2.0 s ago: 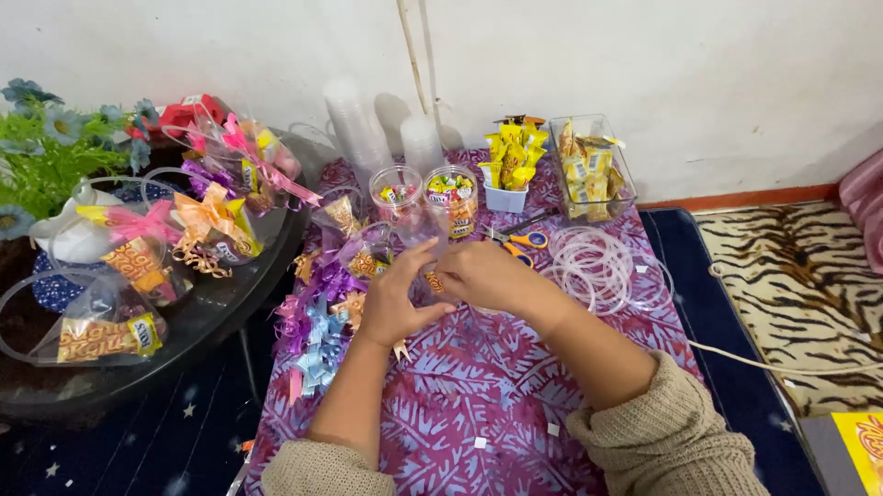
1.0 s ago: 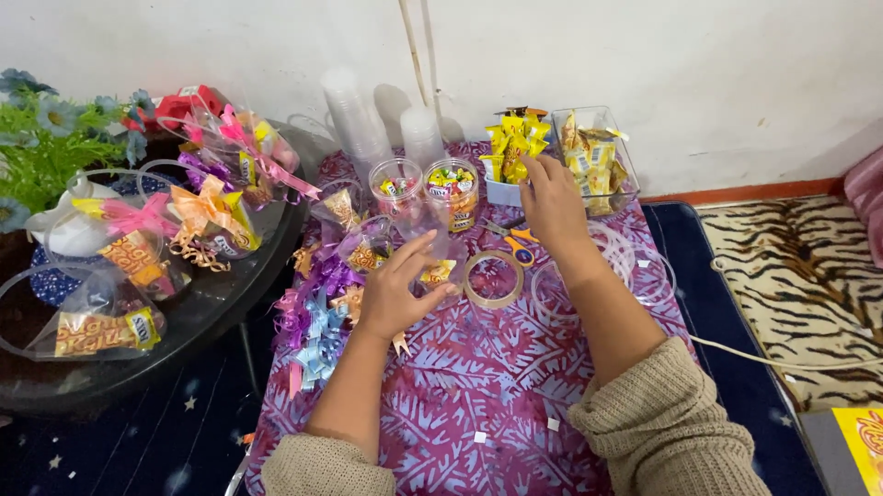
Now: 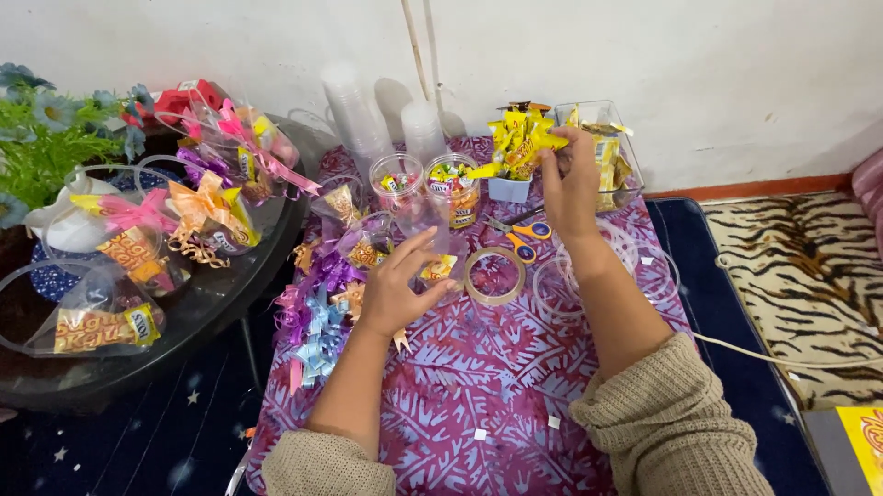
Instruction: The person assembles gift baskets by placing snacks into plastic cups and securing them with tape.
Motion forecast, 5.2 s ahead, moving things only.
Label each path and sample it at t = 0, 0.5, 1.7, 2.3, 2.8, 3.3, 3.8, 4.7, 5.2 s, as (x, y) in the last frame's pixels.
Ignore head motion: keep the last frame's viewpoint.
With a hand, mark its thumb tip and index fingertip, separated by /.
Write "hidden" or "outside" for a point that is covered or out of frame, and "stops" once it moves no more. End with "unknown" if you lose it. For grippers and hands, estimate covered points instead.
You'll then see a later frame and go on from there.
clear plastic cup: (437, 260) (438, 261) (437, 261) (435, 260) (422, 261) (423, 263) (417, 257) (423, 257) (425, 255)
yellow snack packet: (497, 169) (524, 208) (524, 208) (504, 206) (433, 237) (354, 256) (355, 278) (385, 281) (395, 276)
yellow snack packet: (542, 143) (545, 145) (531, 161) stops
left hand: (452, 283)/(438, 263) (452, 281)/(438, 263) (450, 281)/(438, 262) (450, 282)/(436, 260) (443, 289)/(434, 246) (439, 286)/(433, 273) (430, 279)/(424, 273) stops
right hand: (547, 150)/(555, 133) (547, 146)/(555, 131) (506, 186)/(508, 180) (512, 215)/(505, 202) (471, 230)/(473, 205) (433, 234)/(442, 211) (424, 257)/(422, 235) (450, 253)/(440, 258) (457, 257)/(455, 264)

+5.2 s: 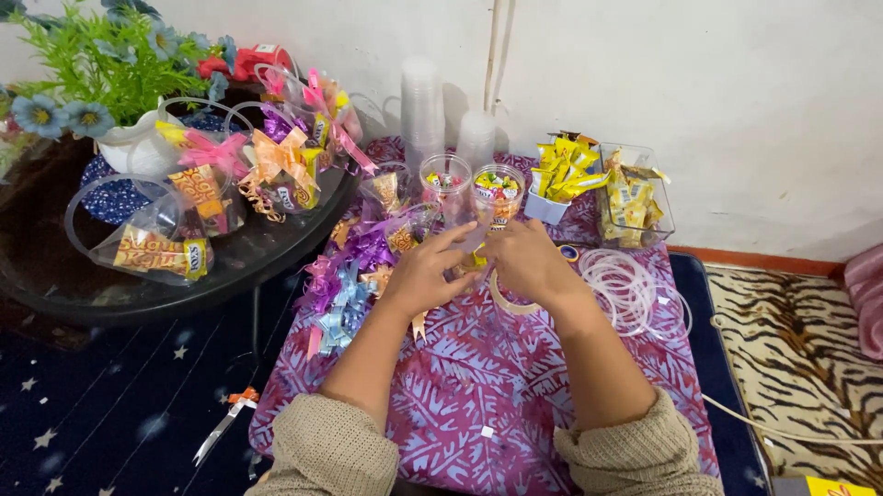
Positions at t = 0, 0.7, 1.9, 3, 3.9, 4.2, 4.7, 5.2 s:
small purple wrapped candy: hidden hidden (506, 170) (463, 243) hidden hidden hidden hidden
right hand: (496, 262)/(492, 268) (512, 211)/(504, 198) (503, 175)/(505, 164) (485, 238)/(480, 233) (544, 241)/(538, 233) (490, 266)/(477, 231) (512, 248)/(505, 226) (595, 260)/(597, 254)

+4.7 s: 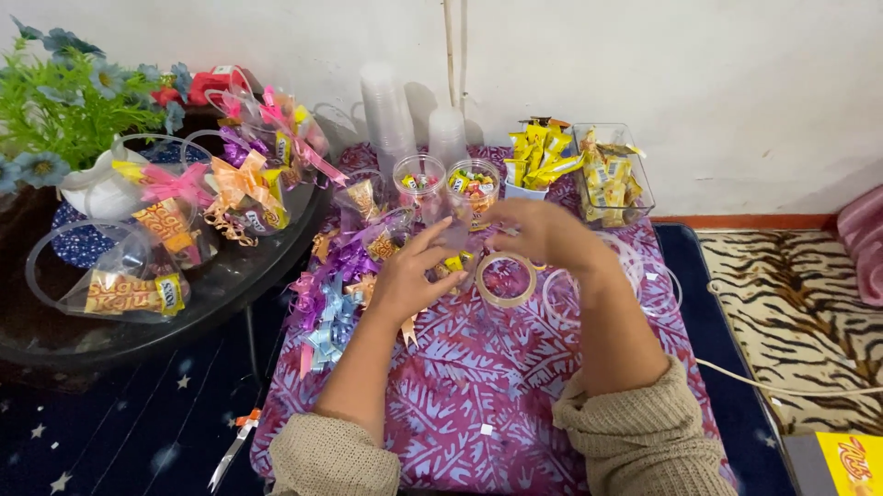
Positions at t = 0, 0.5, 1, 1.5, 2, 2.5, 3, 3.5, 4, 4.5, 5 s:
clear plastic ring: hidden hidden hidden hidden (587, 245) (575, 247) (568, 246) (515, 195) (457, 219) (453, 223) (452, 235)
left hand: (462, 275)/(457, 255) (464, 277)/(459, 255) (462, 278)/(457, 257) (462, 277)/(458, 257) (461, 277)/(458, 256) (461, 277)/(457, 256) (460, 277)/(457, 257) (462, 278)/(461, 258) (459, 277)/(462, 257) (451, 276)/(462, 262) (463, 275)/(420, 201)
right hand: (489, 243)/(480, 221) (578, 243)/(580, 237) (567, 253)/(577, 242) (578, 242)/(584, 240) (582, 222)/(587, 226) (571, 232)/(566, 233) (571, 230)/(559, 219) (539, 185)/(527, 171) (485, 202)/(475, 196) (484, 207)/(477, 201) (477, 218)/(472, 213)

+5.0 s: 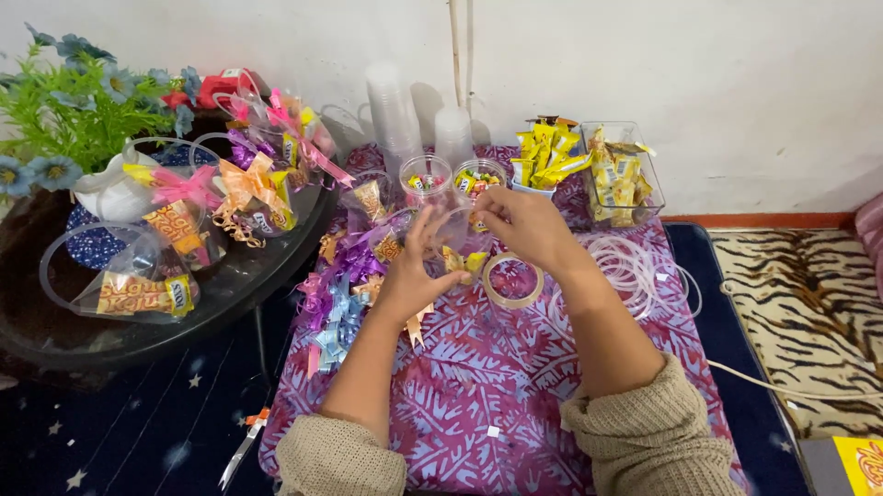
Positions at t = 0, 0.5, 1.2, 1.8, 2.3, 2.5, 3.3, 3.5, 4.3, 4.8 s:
clear plastic cup: (459, 255) (464, 256) (462, 262) (463, 265) (461, 263) (456, 263) (460, 267) stops
orange snack packet: (453, 260) (457, 264) (454, 270) (454, 277) (454, 280) (450, 281) (449, 272) (450, 272) (452, 281) (450, 269)
yellow snack packet: (475, 262) (479, 261) (477, 267) (479, 272) (474, 267) (471, 268) (471, 273) stops
clear plastic ring: (457, 236) (465, 249) (457, 240) (457, 243) (451, 242) (449, 226) (459, 238) (460, 239) (473, 218) (471, 221)
left hand: (468, 276)/(425, 201) (476, 287)/(445, 213) (463, 272)/(452, 228) (469, 274)/(462, 241) (460, 268)/(458, 243) (458, 271)/(457, 244) (459, 269)/(459, 231) (438, 254)/(460, 235) (453, 266)/(461, 234) (464, 283)/(445, 226)
right hand: (482, 218)/(478, 213) (480, 233)/(474, 231) (479, 224)/(471, 239) (478, 225)/(464, 229) (473, 233)/(462, 229) (474, 229)/(466, 225) (486, 237)/(474, 250) (487, 237)/(474, 251) (499, 226)/(479, 234) (495, 227)/(478, 237)

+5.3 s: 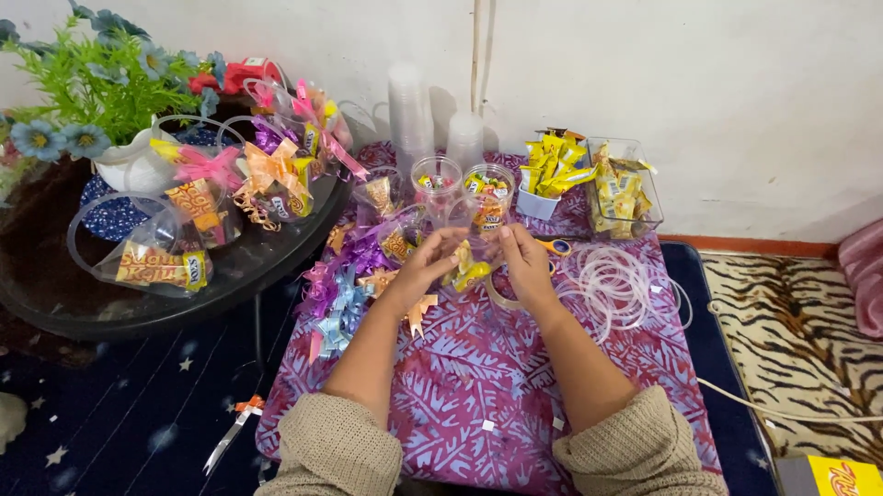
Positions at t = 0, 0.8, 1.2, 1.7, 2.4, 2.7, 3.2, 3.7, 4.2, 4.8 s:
clear plastic ring: (477, 219) (474, 222) (474, 226) (473, 233) (465, 247) stops
left hand: (460, 262)/(465, 230) (444, 243)/(464, 220) (456, 243)/(464, 224) (456, 243)/(459, 233) (455, 244)/(460, 238) (452, 241)/(457, 244) (449, 243)/(454, 245) (449, 242)/(457, 236) (455, 243)/(463, 245) (465, 258)/(465, 244)
right hand: (505, 228)/(488, 240) (497, 232)/(485, 240) (492, 237)/(492, 252) (494, 239)/(493, 245) (490, 240)/(489, 255) (472, 258)/(478, 233) (465, 255)/(486, 228) (462, 266)/(464, 257) (463, 262)/(463, 257) (465, 257)/(470, 242)

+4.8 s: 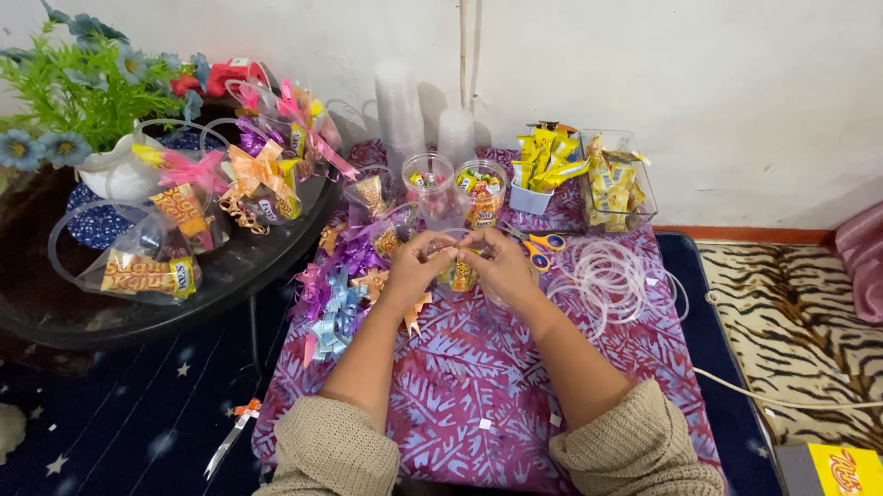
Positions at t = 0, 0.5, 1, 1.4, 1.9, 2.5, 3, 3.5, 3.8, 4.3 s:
left hand: (457, 256)/(457, 242) (453, 255)/(453, 244) (445, 254)/(455, 242) stops

